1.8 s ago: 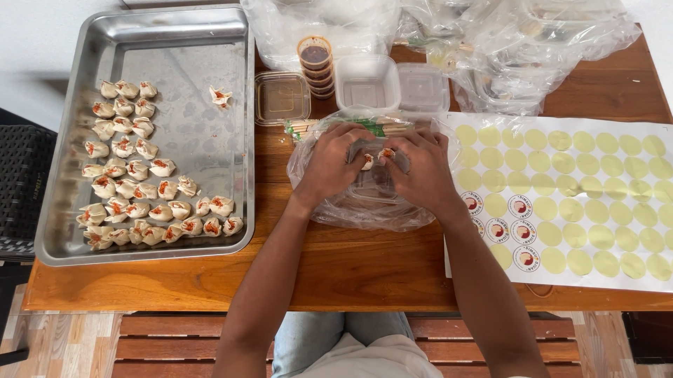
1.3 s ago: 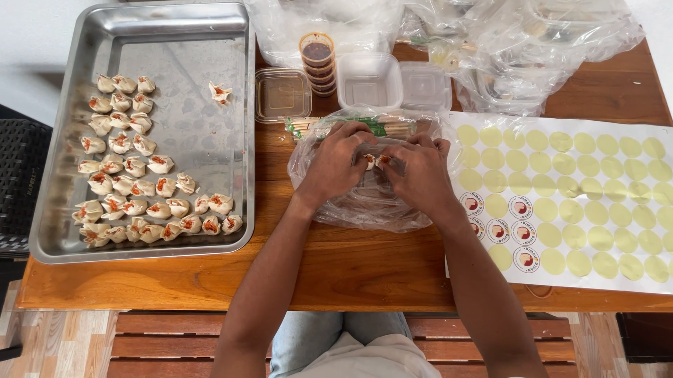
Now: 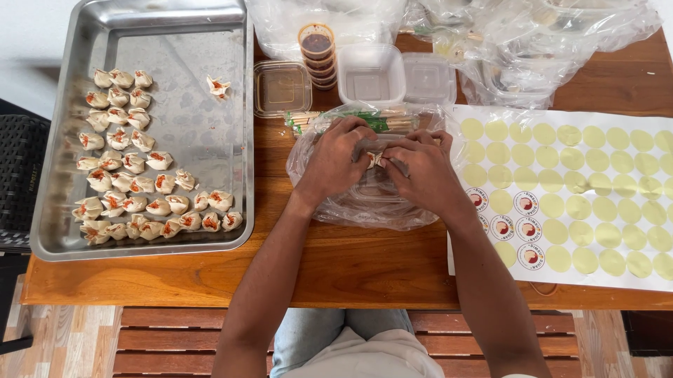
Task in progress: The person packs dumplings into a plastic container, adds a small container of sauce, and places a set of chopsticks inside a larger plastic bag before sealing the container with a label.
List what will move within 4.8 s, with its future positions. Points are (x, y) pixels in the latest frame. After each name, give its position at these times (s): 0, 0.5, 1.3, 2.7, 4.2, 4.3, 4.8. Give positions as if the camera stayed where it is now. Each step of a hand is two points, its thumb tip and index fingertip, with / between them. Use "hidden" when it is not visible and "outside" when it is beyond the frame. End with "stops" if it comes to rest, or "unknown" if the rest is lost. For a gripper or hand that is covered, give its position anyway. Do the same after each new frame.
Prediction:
small round sauce cup: (317, 41) (317, 41) (320, 39) (383, 142) (382, 166) stops
left hand: (364, 153)/(375, 139) (368, 139)/(375, 130) (327, 53)/(306, 28) (396, 161)/(382, 120) (379, 159)/(385, 145) (380, 160)/(385, 144) (380, 167)/(389, 144)
right hand: (383, 161)/(381, 158) (381, 161)/(376, 159) (378, 160)/(377, 152) (396, 135)/(396, 126) (389, 163)/(393, 149) (391, 163)/(395, 149) (385, 161)/(392, 149)

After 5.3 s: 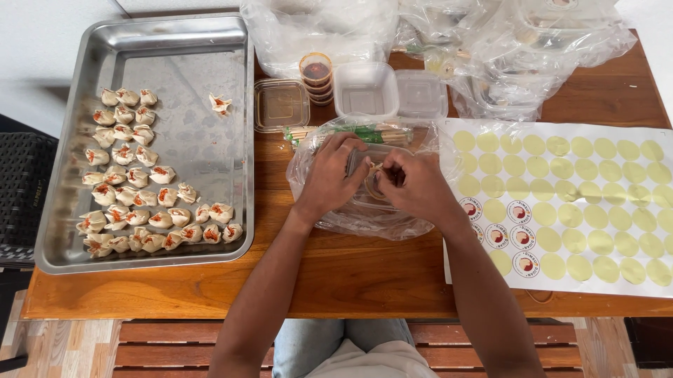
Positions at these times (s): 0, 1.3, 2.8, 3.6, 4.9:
small round sauce cup: (376, 184) (371, 197) stops
clear square plastic lid: (421, 94) (421, 94) (416, 90) (435, 82) (373, 175)
left hand: (369, 157)/(365, 148) (354, 166)/(353, 150) (360, 163)/(357, 151) (363, 163)/(361, 151) (375, 174)/(374, 134)
right hand: (377, 174)/(386, 174) (390, 150)/(389, 141) (430, 132)/(440, 104) (455, 110)/(463, 93) (377, 228)/(373, 142)

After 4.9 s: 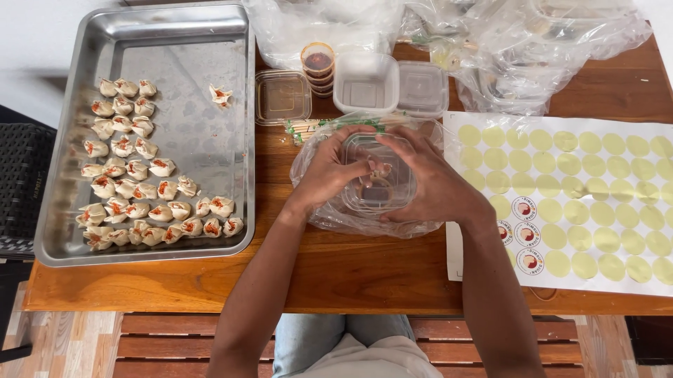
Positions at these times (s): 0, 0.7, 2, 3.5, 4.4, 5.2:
clear square plastic lid: (375, 171) (384, 179) (383, 177) (390, 180) (388, 182) (380, 180)
left hand: (378, 170)/(377, 129) (362, 150)/(363, 134) (376, 166)/(362, 152) (396, 187)/(367, 154) (396, 183)/(368, 154) (372, 155)/(365, 152)
right hand: (379, 225)/(376, 137) (387, 226)/(377, 146) (382, 228)/(379, 144) (411, 162)/(397, 151) (389, 224)/(386, 146) (345, 213)/(371, 146)

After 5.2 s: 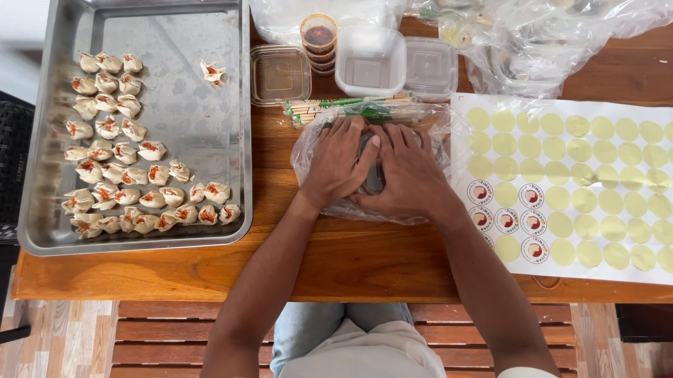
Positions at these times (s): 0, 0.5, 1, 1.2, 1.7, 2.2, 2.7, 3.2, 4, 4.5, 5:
round logo sticker: (507, 220) (507, 220) (507, 220) (507, 220) (507, 220) (507, 220) (507, 220) (507, 220) (507, 220) (495, 216) (493, 186)
left hand: (375, 139)/(367, 135) (378, 141)/(367, 133) (378, 137)/(364, 129) (365, 131)/(362, 127) (374, 140)/(364, 128) (387, 157)/(376, 123) (379, 157)/(372, 124) stops
right hand: (345, 201)/(373, 129) (348, 208)/(369, 124) (358, 209)/(367, 125) (362, 208)/(366, 128) (383, 213)/(384, 128) (384, 213)/(382, 125) (469, 167)/(466, 159) (524, 156)/(516, 148) (503, 207)/(518, 208) (498, 207)/(502, 212) (502, 177)/(504, 194)

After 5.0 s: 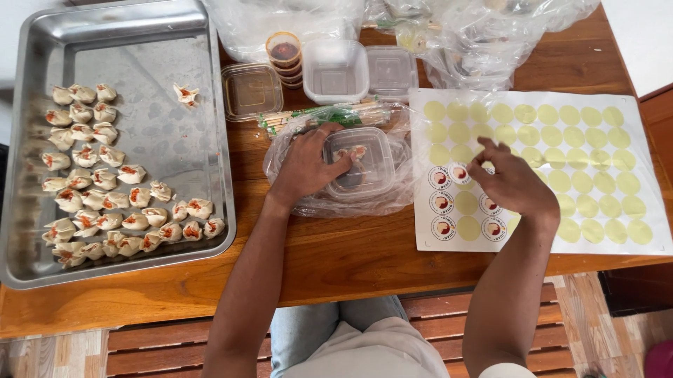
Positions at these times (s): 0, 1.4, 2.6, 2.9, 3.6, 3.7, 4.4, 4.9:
round logo sticker: (460, 173) (353, 155) (354, 157) stops
left hand: (351, 156)/(340, 129) (337, 145)/(346, 139) (356, 161)/(348, 139) (362, 166)/(352, 137) (359, 175)/(349, 125) (358, 174)/(349, 126) (361, 170)/(349, 125) (347, 155)/(351, 129)
right hand: (469, 166)/(473, 181) (354, 149)/(355, 146) (354, 152)/(354, 150) (354, 153)/(356, 151) (347, 158)/(354, 134) (346, 157)/(356, 135) (356, 148)/(356, 136) (353, 148)/(356, 136)

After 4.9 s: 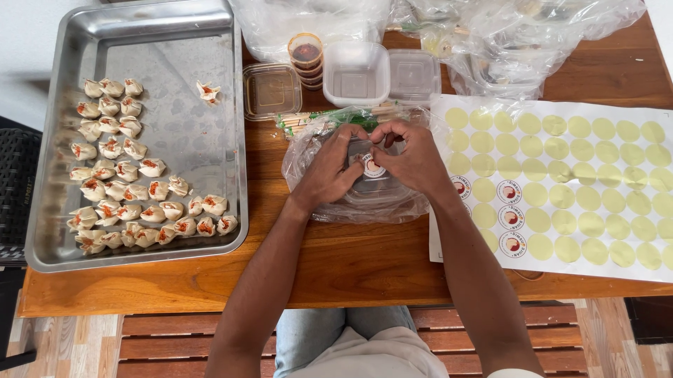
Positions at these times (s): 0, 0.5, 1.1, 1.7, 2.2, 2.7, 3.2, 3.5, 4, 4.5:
left hand: (361, 160)/(367, 134) (354, 155)/(366, 135) (365, 151)/(368, 135) (364, 156)/(363, 136) (366, 154)/(365, 134) (365, 155)/(363, 133) (365, 152)/(363, 135) (366, 152)/(364, 133) (364, 157)/(373, 156) (371, 172)/(364, 161)
right hand: (367, 153)/(371, 141) (360, 158)/(364, 139) (360, 167)/(358, 144) (371, 175)/(356, 143) (386, 168)/(363, 147) (373, 161)/(359, 144) (389, 159)/(363, 142) (369, 154)/(364, 139) (380, 156)/(376, 150) (385, 168)/(380, 163)

